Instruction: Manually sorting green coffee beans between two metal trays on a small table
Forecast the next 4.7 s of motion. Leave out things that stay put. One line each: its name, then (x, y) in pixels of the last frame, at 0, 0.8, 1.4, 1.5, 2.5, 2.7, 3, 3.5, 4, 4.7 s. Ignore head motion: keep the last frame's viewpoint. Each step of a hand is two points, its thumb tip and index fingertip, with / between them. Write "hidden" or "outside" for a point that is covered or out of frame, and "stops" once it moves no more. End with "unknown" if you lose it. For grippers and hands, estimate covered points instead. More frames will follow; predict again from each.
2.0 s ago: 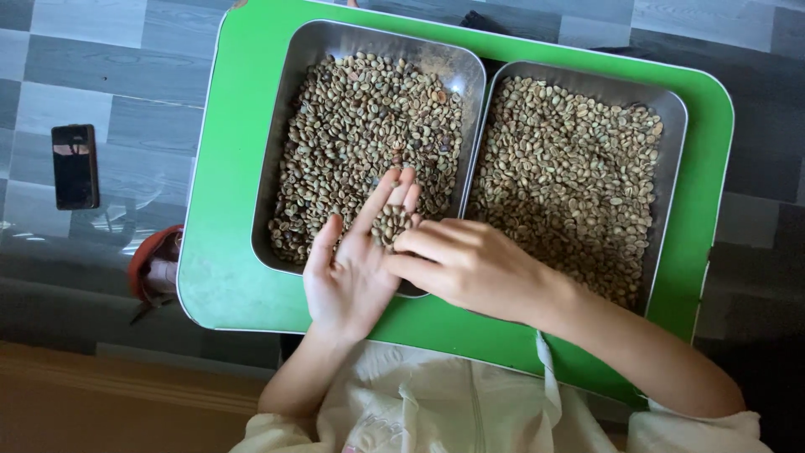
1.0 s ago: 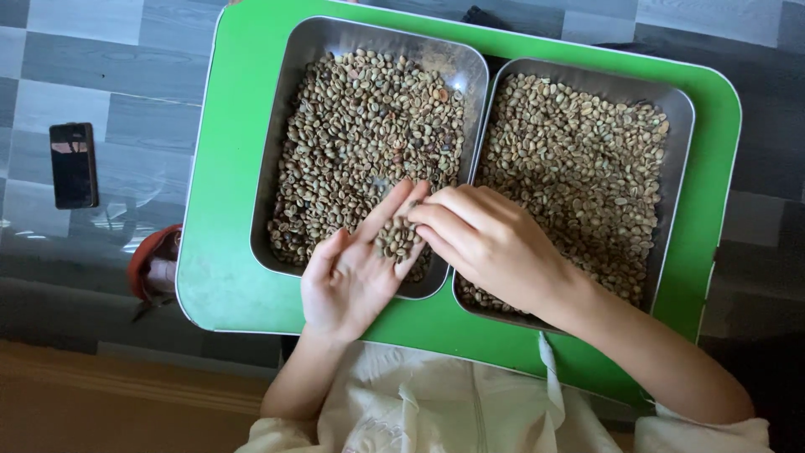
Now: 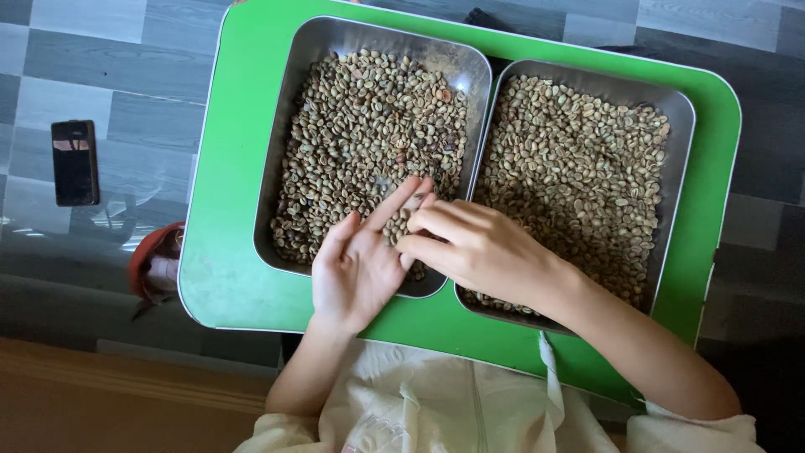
handful of green coffee beans: (398, 226) (406, 231) (453, 249) (466, 252) (495, 256) (495, 257) (498, 260) hidden hidden hidden
left hand: (354, 217)/(417, 182) (365, 214)/(427, 190) (390, 229)/(469, 214) (405, 231)/(483, 215) (450, 236)/(517, 217) (449, 235)/(519, 218) (464, 243)/(516, 208) (507, 259)/(529, 232) (503, 286)/(503, 280) (457, 280)/(463, 276)
right hand: (419, 249)/(407, 246) (431, 210)/(430, 204) (483, 237)/(472, 225) (499, 242)/(487, 225) (525, 238)/(516, 220) (525, 238)/(517, 224) (537, 233)/(528, 219) (540, 246)/(546, 245) (518, 289)/(513, 274) (507, 291)/(502, 282)

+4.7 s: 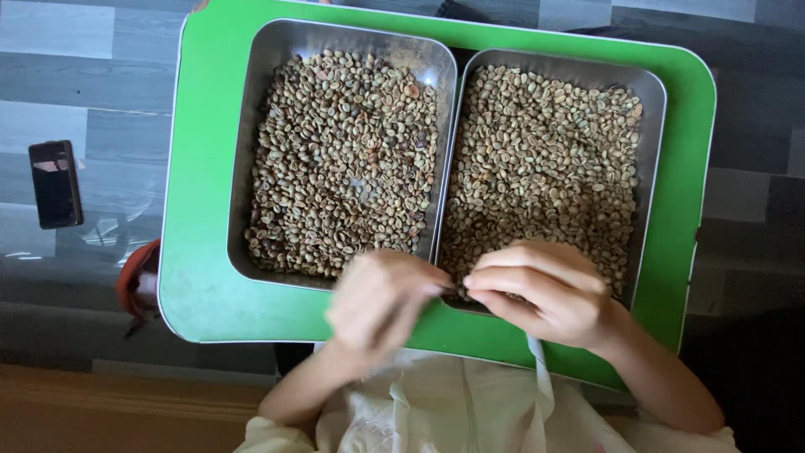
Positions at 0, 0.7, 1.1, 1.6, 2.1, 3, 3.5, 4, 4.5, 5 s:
handful of green coffee beans: hidden hidden hidden (291, 226) (326, 243) hidden hidden hidden hidden hidden
handful of green coffee beans: hidden hidden hidden hidden hidden hidden hidden (359, 222) (347, 230) (372, 235)
left hand: (428, 283)/(433, 279) (338, 252)/(327, 210) (354, 258)/(361, 209) (273, 182)/(296, 194) (303, 195)/(299, 233) (310, 221)/(304, 151) (387, 261)/(390, 209) (370, 223)/(370, 212) (328, 217)/(334, 206) (344, 217)/(381, 175)
right hand: (478, 291)/(473, 282) (495, 276)/(488, 271) (481, 277)/(471, 277) (472, 278)/(461, 279) (461, 287)/(455, 287) (459, 289)/(450, 289) (455, 292)/(450, 293) (456, 293)/(449, 295) (455, 293)/(450, 295) (453, 290)/(443, 286)

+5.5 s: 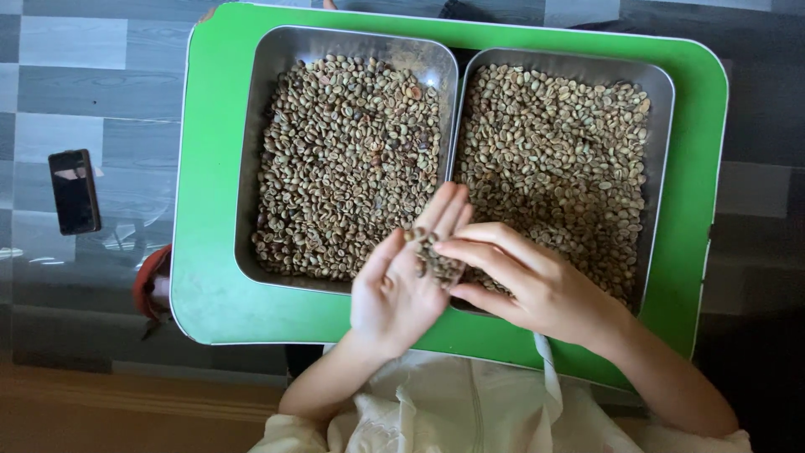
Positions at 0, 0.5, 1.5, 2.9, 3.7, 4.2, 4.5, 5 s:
handful of green coffee beans: (434, 255) (474, 253) hidden hidden hidden hidden hidden hidden
handful of green coffee beans: hidden hidden hidden hidden (332, 230) (362, 238) (384, 242) (450, 267)
left hand: (400, 230)/(450, 187) (438, 232)/(488, 196) (503, 287)/(518, 225) (361, 227)/(367, 205) (317, 202)/(317, 200) (356, 223)/(363, 201) (367, 218)/(392, 174) (440, 228)/(491, 194)
right hand: (457, 291)/(439, 246) (498, 240)/(482, 231) (529, 236)/(519, 229) (502, 245)/(491, 248) (494, 255)/(481, 253) (481, 263)/(467, 262) (480, 263)/(464, 261) (464, 264)/(460, 245)

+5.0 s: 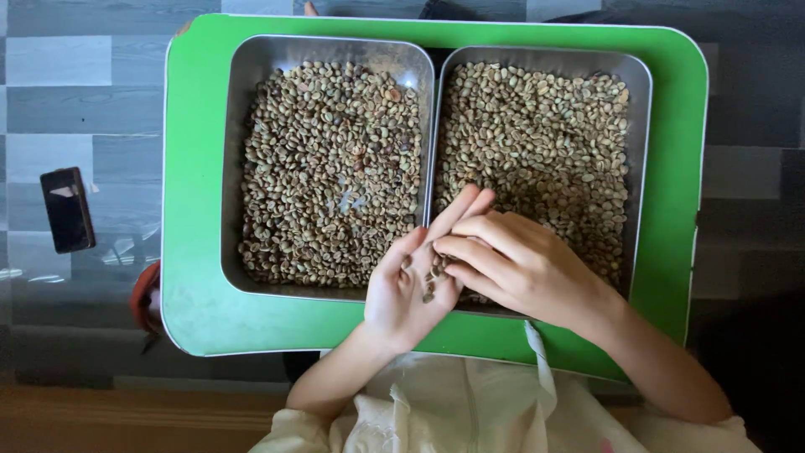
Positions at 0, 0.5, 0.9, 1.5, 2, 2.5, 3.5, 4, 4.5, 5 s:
handful of green coffee beans: (434, 268) (446, 269) (455, 269) (482, 252) (473, 252) (471, 258) (467, 258) (468, 270) hidden hidden
left hand: (421, 230)/(472, 193) (452, 235)/(498, 208) (443, 242)/(483, 227) (440, 239)/(496, 216) (440, 240)/(491, 205) (445, 253)/(488, 204) (442, 249)/(489, 204) (454, 259)/(493, 202) (466, 256)/(499, 195) (399, 264)/(422, 236)
right hand: (447, 264)/(442, 246) (427, 310)/(429, 296) (477, 229)/(480, 229) (498, 227)/(498, 222) (497, 252)/(493, 236) (504, 242)/(496, 240) (506, 255)/(485, 250) (515, 230)/(501, 233) (513, 213)/(510, 209) (538, 189)/(534, 194)

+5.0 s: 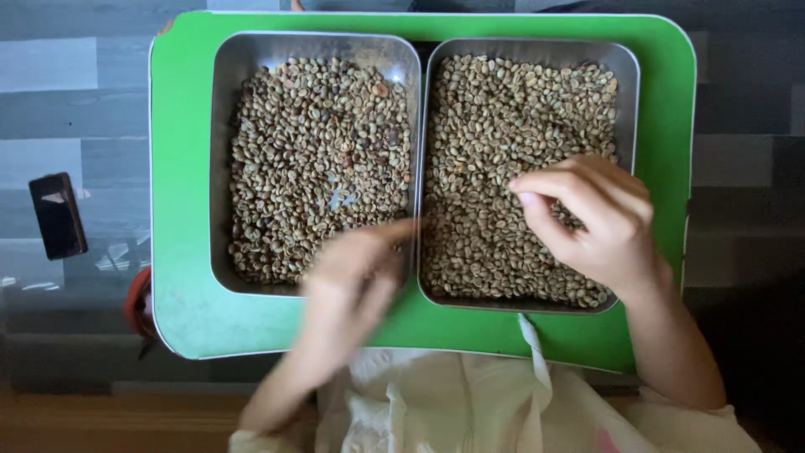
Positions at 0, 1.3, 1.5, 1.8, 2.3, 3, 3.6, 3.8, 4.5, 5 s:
handful of green coffee beans: hidden (350, 224) (328, 212) (378, 225) (459, 260) (460, 270) (468, 277) (465, 274) (452, 265) (481, 228)
left hand: (388, 261)/(410, 232) (355, 232)/(356, 224) (342, 217)/(344, 203) (409, 233)/(411, 218) (449, 258)/(470, 245) (453, 281)/(463, 253) (459, 263)/(468, 257) (453, 262)/(461, 257) (430, 264)/(434, 248) (301, 187)/(310, 177)
right hand: (524, 182)/(520, 187) (475, 253)/(470, 257) (446, 307)/(419, 286) (457, 252)/(407, 228) (473, 219)/(421, 211) (483, 223)/(409, 235) (496, 221)/(417, 228) (494, 220)/(413, 225) (490, 227)/(421, 239) (524, 217)/(459, 201)

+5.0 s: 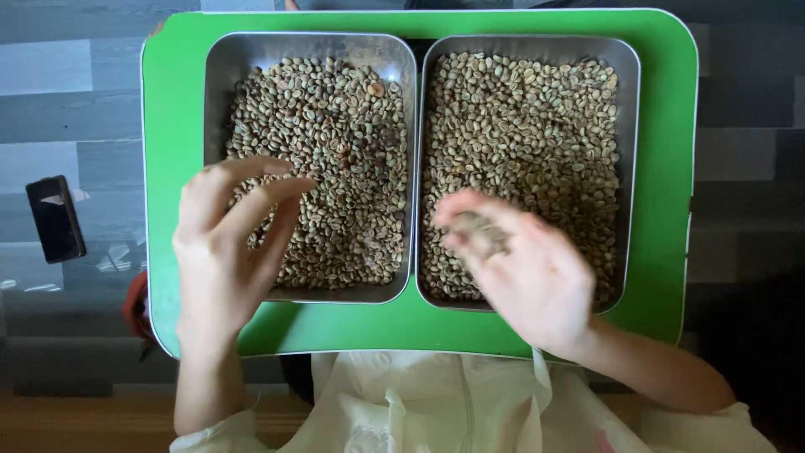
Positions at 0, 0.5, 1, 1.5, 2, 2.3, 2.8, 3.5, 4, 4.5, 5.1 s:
handful of green coffee beans: hidden hidden hidden (347, 211) (393, 240) (419, 256) (459, 282) (457, 279) (459, 275) (451, 275) (454, 267)
left hand: (297, 192)/(306, 182) (345, 242)/(349, 212) (358, 244)/(374, 217) (347, 211)/(359, 205) (444, 312)/(476, 283) (447, 308)/(484, 284) (405, 296)/(442, 271) (396, 327)/(423, 311) (409, 322)/(418, 336) (434, 296)/(461, 289) (436, 290)/(445, 286)
right hand: (525, 221)/(458, 205) (587, 222)/(547, 214) (508, 241)/(476, 244) (459, 245)/(428, 237) (454, 260)/(407, 249) (455, 250)/(413, 255) (464, 247)/(413, 244) (470, 244)/(409, 246) (469, 241)/(408, 243) (471, 229)/(407, 245) (477, 227)/(408, 238)

